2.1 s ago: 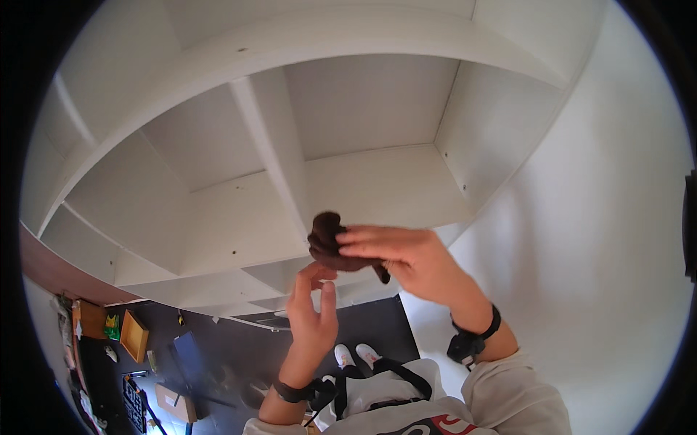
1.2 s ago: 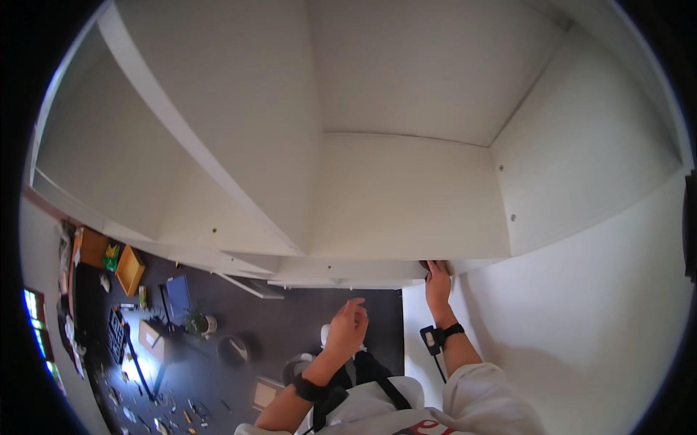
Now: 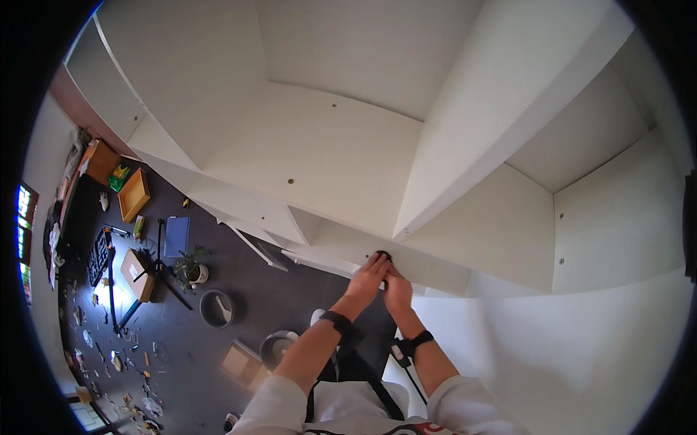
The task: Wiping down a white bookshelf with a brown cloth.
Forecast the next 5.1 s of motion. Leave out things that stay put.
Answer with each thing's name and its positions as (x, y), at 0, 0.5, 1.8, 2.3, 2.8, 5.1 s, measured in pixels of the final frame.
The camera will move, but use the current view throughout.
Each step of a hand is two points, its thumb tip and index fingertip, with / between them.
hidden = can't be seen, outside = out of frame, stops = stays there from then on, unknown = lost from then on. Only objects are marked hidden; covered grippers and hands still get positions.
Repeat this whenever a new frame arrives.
brown cloth: (382, 258) (409, 261) (443, 267) (442, 261) (358, 228) hidden
left hand: (377, 279)/(388, 260) (398, 279)/(407, 262) (432, 282)/(439, 265) (433, 273)/(438, 260) (355, 247)/(355, 233) (340, 228)/(338, 220)
right hand: (386, 280)/(381, 270) (409, 280)/(404, 269) (443, 282)/(440, 268) (441, 272)/(440, 258) (369, 246)/(359, 231) (344, 234)/(344, 218)

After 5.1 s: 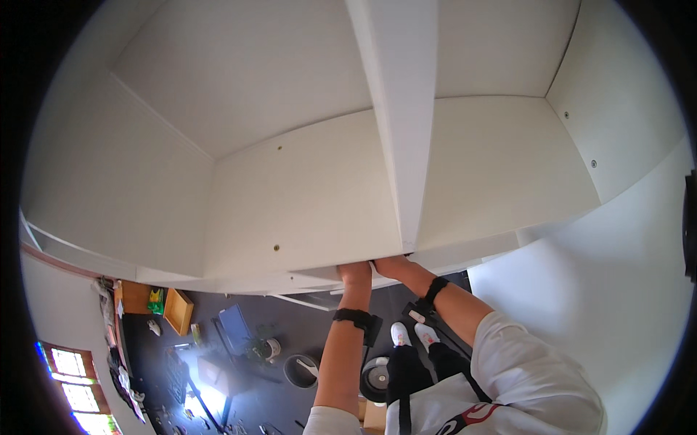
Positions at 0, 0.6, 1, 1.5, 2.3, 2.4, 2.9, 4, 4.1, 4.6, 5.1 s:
brown cloth: hidden (372, 268) (456, 265) (475, 250) (495, 223) (491, 227) (525, 255) (500, 236) (501, 235) (490, 225) (480, 216)
left hand: (364, 249)/(359, 241) (382, 286)/(370, 277) (456, 271)/(449, 259) (459, 204)/(452, 196) (499, 212)/(492, 189) (503, 222)/(498, 199) (531, 243)/(528, 220) (497, 199)/(495, 191) (497, 196)/(498, 190) (505, 186)/(509, 182) (480, 192)/(478, 184)
right hand: (369, 253)/(361, 238) (387, 281)/(374, 275) (459, 261)/(452, 250) (498, 273)/(498, 258) (513, 266)/(522, 251) (515, 265)/(526, 250) (516, 269)/(522, 246) (510, 256)/(519, 247) stops

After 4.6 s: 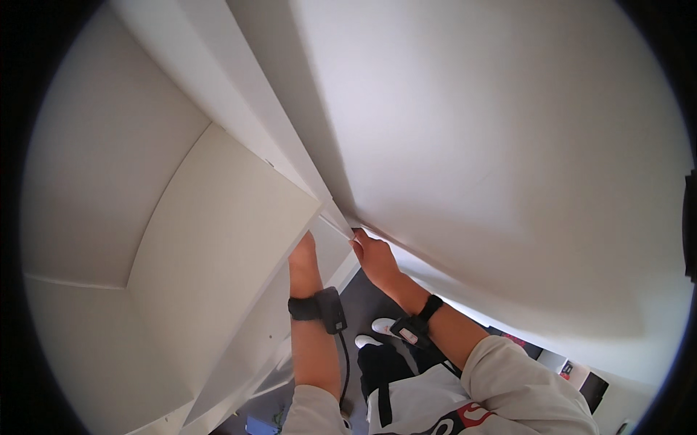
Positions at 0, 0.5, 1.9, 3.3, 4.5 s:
brown cloth: (322, 229) (314, 226) (338, 207) (294, 165) (304, 189)
left hand: (282, 204)/(285, 196) (295, 209)/(292, 203) (313, 322)/(304, 309) (291, 337)/(284, 323) (289, 337)/(284, 325)
right hand: (351, 243)/(355, 235) (351, 243)/(355, 235) (341, 200)/(347, 178) (289, 148)/(301, 124) (297, 190)/(294, 170)

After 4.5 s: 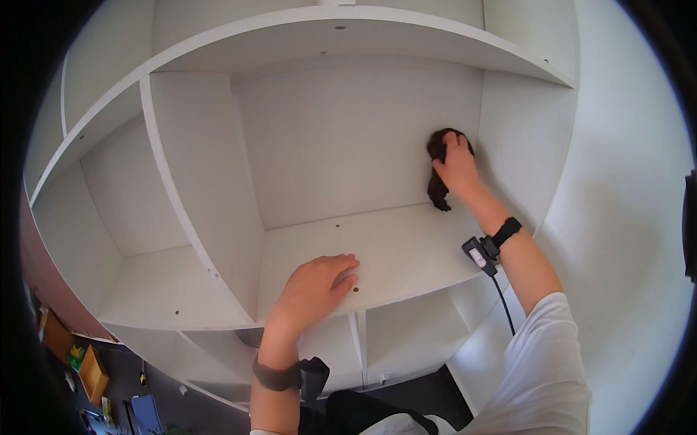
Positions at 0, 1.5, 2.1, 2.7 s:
brown cloth: (441, 163) (245, 229) (239, 244) (262, 279)
left hand: (352, 278)/(354, 264) (287, 297)/(286, 291) (266, 306)/(273, 308) (230, 286)/(181, 276)
right hand: (435, 162)/(443, 140) (236, 233)/(228, 215) (229, 231)/(231, 198) (254, 269)/(248, 244)

